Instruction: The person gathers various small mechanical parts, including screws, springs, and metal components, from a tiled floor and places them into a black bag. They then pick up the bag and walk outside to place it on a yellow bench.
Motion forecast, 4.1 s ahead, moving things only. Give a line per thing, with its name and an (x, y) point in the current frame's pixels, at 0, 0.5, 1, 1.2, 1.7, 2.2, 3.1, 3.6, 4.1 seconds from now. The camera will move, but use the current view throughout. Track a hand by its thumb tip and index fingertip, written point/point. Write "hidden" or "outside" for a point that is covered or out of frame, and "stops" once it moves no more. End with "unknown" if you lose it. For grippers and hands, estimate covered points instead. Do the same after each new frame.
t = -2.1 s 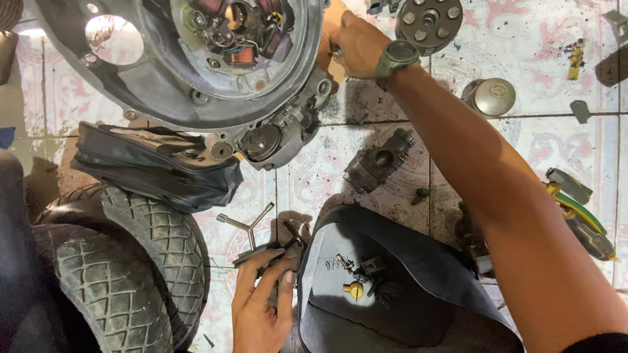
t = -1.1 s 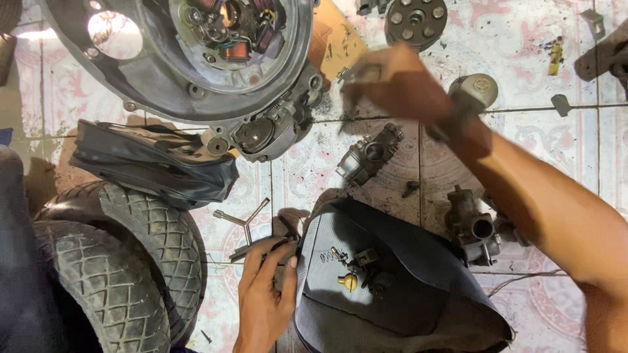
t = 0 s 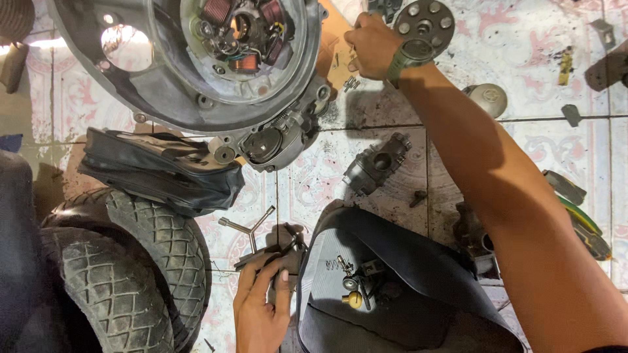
bunch of small bolts and springs: (351, 83) (351, 83) (351, 83) (351, 83) (351, 83) (351, 83) (353, 87) (349, 87) (359, 246)
right hand: (349, 71)/(360, 57) (351, 63)/(353, 56) (352, 64)/(351, 56) (355, 63)/(355, 57) (351, 63)/(355, 58) (350, 73)/(348, 67) (366, 109)/(351, 106) (355, 93)/(351, 87) (367, 255)/(353, 245)

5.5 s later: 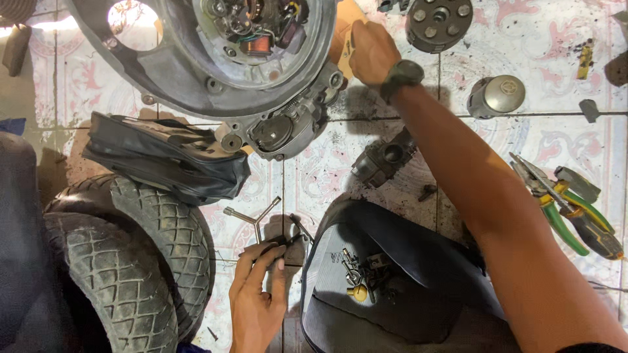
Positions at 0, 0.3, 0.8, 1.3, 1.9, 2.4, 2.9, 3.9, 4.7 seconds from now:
left hand: (278, 269)/(284, 254) (273, 271)/(279, 256) (289, 261)/(292, 246) (337, 270)/(340, 254) (316, 273)/(323, 258) (311, 279)/(314, 266) (308, 281)/(312, 268) (316, 284)/(318, 267) (319, 285)/(315, 266)
right hand: (354, 52)/(358, 46) (353, 53)/(340, 53) (346, 64)/(331, 55) (369, 194)/(362, 191) (384, 289)/(377, 287) (386, 121)/(378, 126) (383, 119)/(374, 124) (425, 191)/(425, 188) (477, 208)/(490, 195)

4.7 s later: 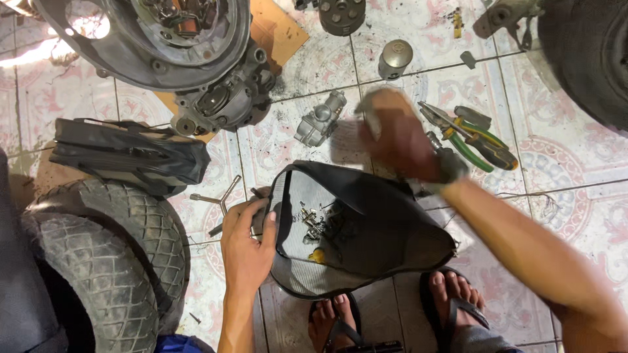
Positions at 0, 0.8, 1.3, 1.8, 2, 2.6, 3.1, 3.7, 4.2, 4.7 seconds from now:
round dark clutch with studs: (341, 12) (345, 95) (348, 151) (334, 223) (339, 204) (325, 202) stops
bunch of green-handled pliers and screwdriver: (469, 137) (469, 137) (469, 137) (469, 137) (469, 137) (469, 137) (469, 137) (461, 132) (455, 135) (456, 134)
left hand: (270, 219)/(266, 206) (256, 224)/(259, 216) (192, 243)/(191, 237) (254, 251)/(247, 249) (269, 259)/(260, 258) (260, 246)/(252, 250) (262, 241)/(252, 248) (254, 225)/(248, 237) stops

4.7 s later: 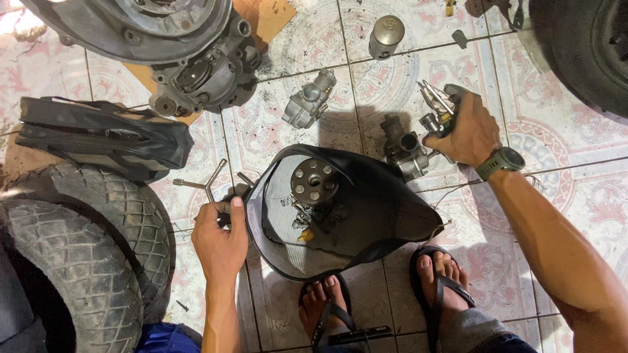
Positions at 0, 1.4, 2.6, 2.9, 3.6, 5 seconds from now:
bunch of green-handled pliers and screwdriver: (444, 113) (444, 109) (456, 130) (348, 182) (318, 224) (314, 225)
left hand: (236, 203)/(233, 218) (383, 26)/(384, 26) (311, 233)/(302, 224) (332, 298)/(329, 281) (328, 296)/(321, 298) (271, 250)/(272, 243)
right hand: (424, 144)/(456, 104) (422, 142)/(450, 96) (443, 152)/(445, 124) (358, 218)/(349, 175) (338, 243)/(324, 220) (460, 106)/(471, 92)

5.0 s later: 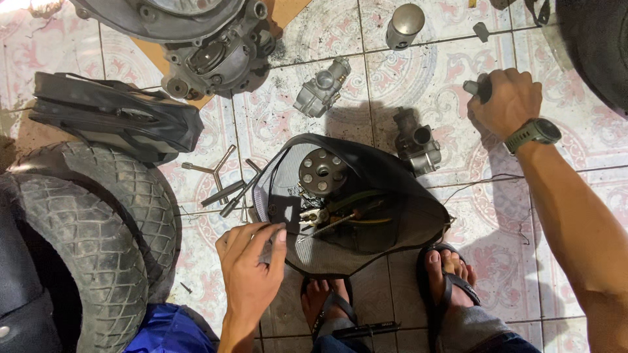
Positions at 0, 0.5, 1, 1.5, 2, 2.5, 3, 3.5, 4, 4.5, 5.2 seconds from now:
silver piston: (404, 25) (404, 25) (404, 25) (401, 25) (373, 83) (307, 164) (284, 190) (278, 185) (239, 219) (240, 237) (159, 244)
oblong grey block: (478, 88) (379, 177) hidden hidden hidden hidden hidden hidden hidden hidden hidden
left hand: (283, 238)/(283, 232) (303, 234)/(299, 223) (302, 233)/(302, 224) (299, 236)/(297, 224) (300, 218)/(299, 204) (304, 208)/(267, 167) (295, 214)/(261, 176) (205, 208)/(233, 236) (206, 202)/(232, 206) (240, 251)/(246, 240) (101, 265)/(142, 221)
right hand: (479, 103)/(493, 90) (372, 189)/(369, 177) (336, 233)/(343, 213) (393, 51)/outside (375, 104)/(372, 55) (327, 193)/(307, 131) (300, 218)/(273, 166) (300, 209)/(277, 165) (238, 248)/(220, 203) (243, 270)/(222, 227) (324, 127)/(303, 109)

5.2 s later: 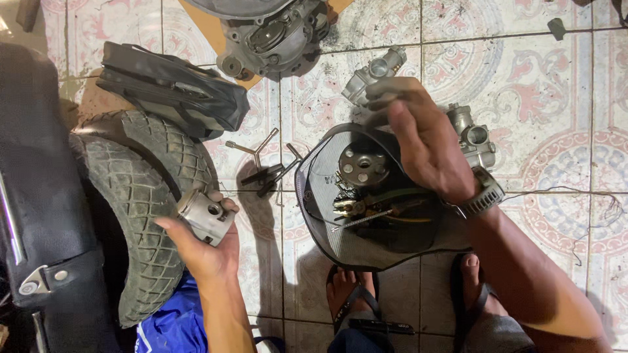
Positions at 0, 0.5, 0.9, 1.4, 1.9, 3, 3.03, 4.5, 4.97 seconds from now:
silver piston: (206, 216) (200, 220) (199, 225) (202, 225) (221, 225) (198, 231) (195, 233) (319, 200) (332, 185)
left hand: (158, 227)/(194, 192) (165, 227)/(177, 200) (169, 227)/(171, 209) (180, 224)/(182, 215) (212, 215)/(210, 212) (169, 225)/(183, 219) (167, 227)/(181, 220) (334, 213)/(329, 195) (345, 187)/(337, 177)
right hand: (386, 115)/(366, 95) (375, 118)/(359, 108) (359, 135)/(347, 127) (354, 141)/(348, 134) (377, 128)/(364, 120) (366, 133)/(356, 129) (374, 137)/(359, 131) (473, 187)/(491, 190) (479, 208)/(486, 226)

